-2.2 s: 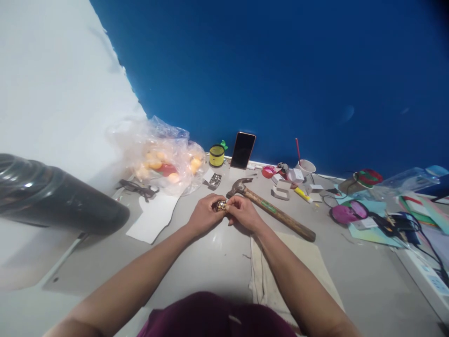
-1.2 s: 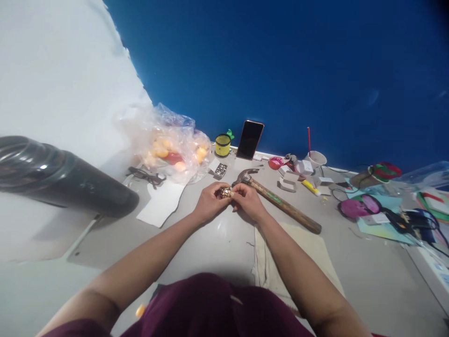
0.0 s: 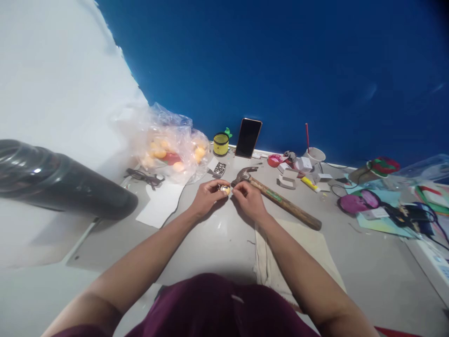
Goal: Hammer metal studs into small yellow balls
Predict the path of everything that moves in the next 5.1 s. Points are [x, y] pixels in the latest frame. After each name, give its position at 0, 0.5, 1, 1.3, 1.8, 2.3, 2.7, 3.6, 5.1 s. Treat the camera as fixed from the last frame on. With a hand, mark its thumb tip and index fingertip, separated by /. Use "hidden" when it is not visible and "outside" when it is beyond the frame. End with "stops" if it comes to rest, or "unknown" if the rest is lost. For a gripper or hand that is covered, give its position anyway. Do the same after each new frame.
wooden-handled claw hammer: [276, 198] [277, 199] [269, 190] [269, 190] [275, 187] [277, 200] stops
small yellow ball with metal studs: [224, 188] [221, 185] [219, 185] [218, 183] [221, 182] [216, 183] [212, 181] hidden hidden
left hand: [231, 191]/[229, 186] [227, 192]/[225, 179] [223, 191]/[223, 181] [224, 190]/[223, 181] [226, 187]/[222, 177] [216, 181]/[222, 176] [208, 174]/[223, 177] [219, 172]/[222, 175] [226, 179]/[227, 180]
right hand: [235, 189]/[236, 192] [251, 183]/[253, 181] [248, 182]/[245, 179] [248, 183]/[244, 178] [252, 181]/[248, 177] [251, 184]/[251, 177] [251, 181]/[253, 177] [245, 182]/[241, 181] [242, 182]/[237, 183]

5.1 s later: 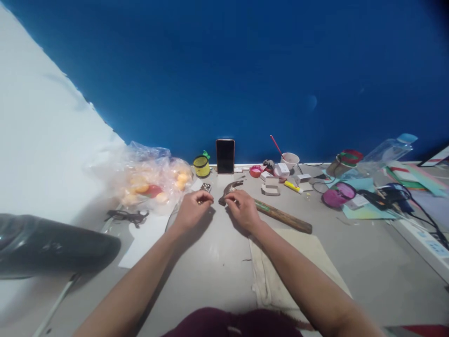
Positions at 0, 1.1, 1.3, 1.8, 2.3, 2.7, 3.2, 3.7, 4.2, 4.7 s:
small yellow ball with metal studs: hidden [207, 209] [212, 207] [214, 210] [215, 213] [215, 213] [215, 214] stops
left hand: [210, 201]/[211, 202] [210, 212]/[211, 203] [215, 209]/[215, 201] [220, 216]/[217, 202] [222, 219]/[221, 207] [223, 218]/[221, 209] [225, 220]/[221, 212] [225, 220]/[220, 213] stops
right hand: [227, 201]/[223, 202] [224, 205]/[228, 205] [224, 204]/[228, 204] [221, 209]/[225, 209] [219, 213]/[223, 213] [218, 214]/[223, 214] [218, 214]/[223, 214] [218, 215]/[223, 215] [218, 216]/[223, 216] [220, 219]/[223, 216]

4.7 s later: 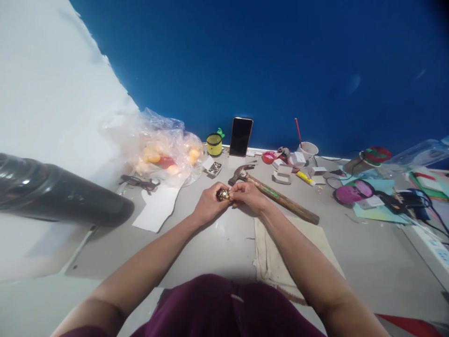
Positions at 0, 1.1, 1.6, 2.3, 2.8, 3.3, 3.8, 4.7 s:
small yellow ball with metal studs: [223, 195] [223, 194] [219, 186] [217, 184] [216, 189] [211, 187] [213, 186] [222, 183]
left hand: [233, 200]/[228, 195] [235, 200]/[229, 191] [220, 185]/[222, 182] [213, 171]/[221, 178] [220, 185]/[222, 186] [214, 171]/[217, 182] [213, 169]/[217, 180] [225, 189]/[226, 178]

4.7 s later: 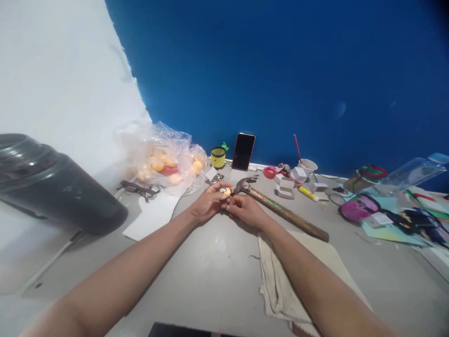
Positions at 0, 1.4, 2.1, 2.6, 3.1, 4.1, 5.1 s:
small yellow ball with metal studs: [225, 192] hidden [223, 200] [220, 201] [221, 197] [227, 198] [226, 197]
left hand: [228, 198]/[229, 188] [217, 181]/[216, 183] [231, 203]/[234, 204] [229, 202]/[230, 205] [227, 205]/[232, 197] [231, 206]/[233, 195] [228, 205]/[231, 194]
right hand: [224, 208]/[232, 212] [224, 207]/[231, 211] [227, 200]/[231, 201] [227, 203]/[231, 202] [230, 198]/[234, 196] [235, 197]/[237, 197] [234, 199]/[236, 198]

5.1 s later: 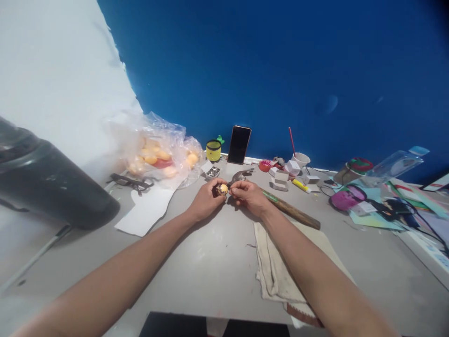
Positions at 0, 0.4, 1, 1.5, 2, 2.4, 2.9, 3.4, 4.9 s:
wooden-handled claw hammer: [274, 201] [274, 201] [274, 201] [274, 201] [274, 201] [274, 201] [274, 201] [274, 201] [272, 187]
left hand: [225, 197]/[227, 186] [225, 197]/[228, 187] [227, 198]/[231, 189] [227, 199]/[231, 190] [227, 199]/[231, 189] [231, 198]/[231, 192] [226, 199]/[229, 195] [227, 199]/[230, 194] [221, 193]/[223, 187]
right hand: [231, 190]/[232, 189] [229, 192]/[230, 191] [227, 193]/[231, 194] [228, 193]/[231, 194] [227, 193]/[231, 194] [225, 195]/[230, 195] [225, 195]/[228, 196] [225, 194]/[228, 195] [243, 177]/[243, 176]

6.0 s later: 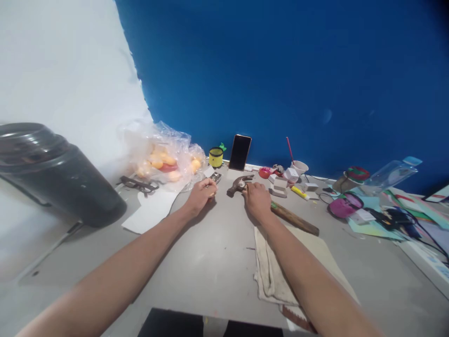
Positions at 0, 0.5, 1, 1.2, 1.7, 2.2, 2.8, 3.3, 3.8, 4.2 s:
left hand: [218, 189]/[215, 191] [209, 176]/[210, 180] [210, 176]/[211, 180] [210, 178]/[211, 180] [211, 177]/[211, 179] [213, 176]/[213, 180] [215, 175]/[216, 176] [214, 180]/[216, 180] [212, 170]/[214, 171] [225, 185]/[222, 186]
right hand: [245, 191]/[247, 189] [241, 191]/[245, 186] [240, 191]/[244, 186] [240, 192]/[244, 187] [240, 192]/[244, 187] [241, 192]/[244, 187] [242, 192]/[243, 187] [243, 194]/[243, 189] [243, 192]/[245, 187] [237, 186]/[234, 181]

